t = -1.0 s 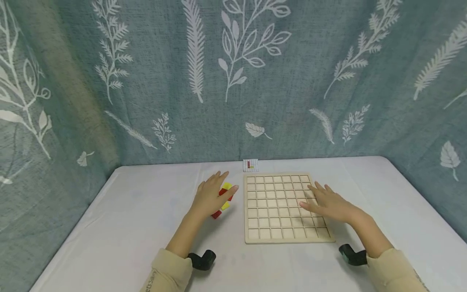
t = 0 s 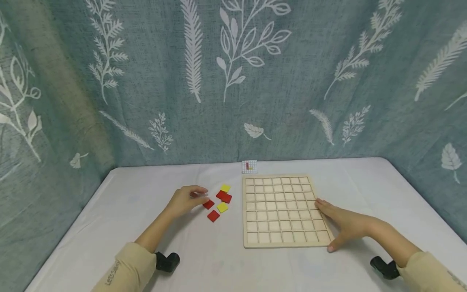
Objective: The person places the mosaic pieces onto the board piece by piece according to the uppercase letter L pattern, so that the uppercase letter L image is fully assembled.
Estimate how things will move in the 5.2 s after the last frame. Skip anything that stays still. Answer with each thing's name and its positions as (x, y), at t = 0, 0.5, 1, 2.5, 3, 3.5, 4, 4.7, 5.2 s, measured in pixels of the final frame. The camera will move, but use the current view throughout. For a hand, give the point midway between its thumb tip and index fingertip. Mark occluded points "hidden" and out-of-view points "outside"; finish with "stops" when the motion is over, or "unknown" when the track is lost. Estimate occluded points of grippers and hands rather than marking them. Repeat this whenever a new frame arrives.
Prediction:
red square tile: (209, 204) (210, 203) (209, 202) (215, 192) (229, 190) (248, 187) (263, 188) (269, 187) (270, 186)
left hand: (200, 193) (203, 199) (202, 202) (208, 192) (222, 190) (241, 186) (255, 186) (261, 185) (262, 186)

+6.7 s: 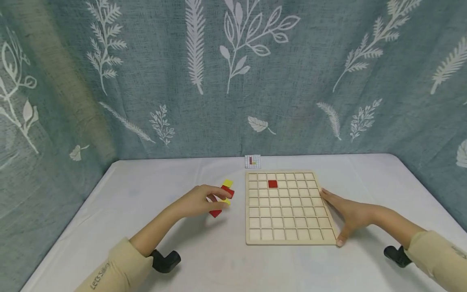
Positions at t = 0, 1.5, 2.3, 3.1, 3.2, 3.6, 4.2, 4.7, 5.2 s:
red square tile: (215, 213) (213, 211) (206, 207) (222, 199) (227, 198) (248, 192) (266, 193) (274, 191) (275, 192)
left hand: (221, 201) (205, 210) (198, 207) (214, 200) (219, 198) (238, 192) (258, 191) (265, 190) (266, 191)

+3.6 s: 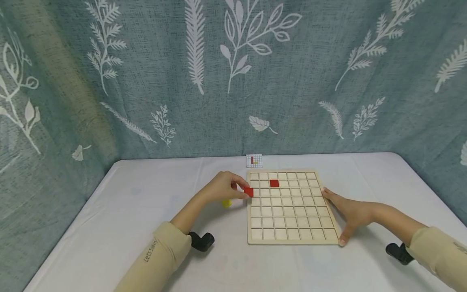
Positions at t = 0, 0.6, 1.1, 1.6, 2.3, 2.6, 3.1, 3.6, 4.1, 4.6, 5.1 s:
red square tile: (249, 192) (267, 193) (275, 191) stops
left hand: (240, 192) (259, 191) (266, 190) (267, 191) (273, 193) (273, 195) (261, 194) (235, 181) (221, 184) (222, 191) (220, 191)

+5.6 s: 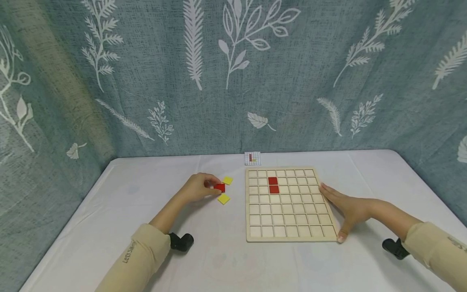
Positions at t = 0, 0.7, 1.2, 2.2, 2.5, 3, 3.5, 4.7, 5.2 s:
red square tile: (219, 187) (219, 187) (224, 181) (261, 195) (268, 198) (275, 197) stops
left hand: (213, 187) (213, 188) (216, 182) (253, 195) (261, 197) (267, 197) (267, 197) (267, 199) (250, 200)

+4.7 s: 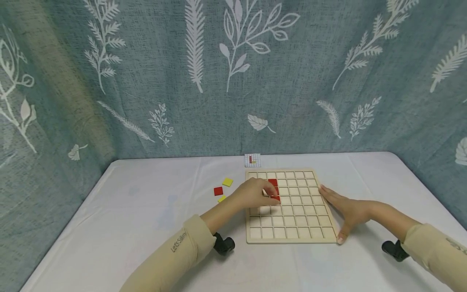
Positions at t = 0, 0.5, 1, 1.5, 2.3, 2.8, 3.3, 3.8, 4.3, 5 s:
red square tile: (218, 191) (218, 191) (218, 191) (218, 190) (218, 190) (218, 190) (218, 189) (219, 189) (221, 188) (241, 194)
left hand: (267, 200) (250, 201) (224, 194) (212, 189) (212, 190) (212, 191) (212, 189) (212, 189) (214, 189) (233, 194)

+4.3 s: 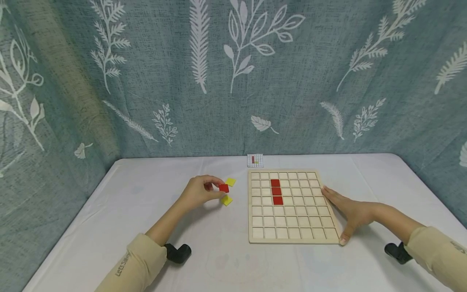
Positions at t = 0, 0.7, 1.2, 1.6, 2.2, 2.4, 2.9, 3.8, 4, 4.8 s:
red square tile: (224, 188) (244, 194) (263, 198) (274, 199) (277, 202) (277, 204) (280, 209) stops
left hand: (216, 189) (235, 194) (254, 198) (264, 199) (268, 203) (269, 205) (271, 208) (271, 209) (272, 208) (271, 212)

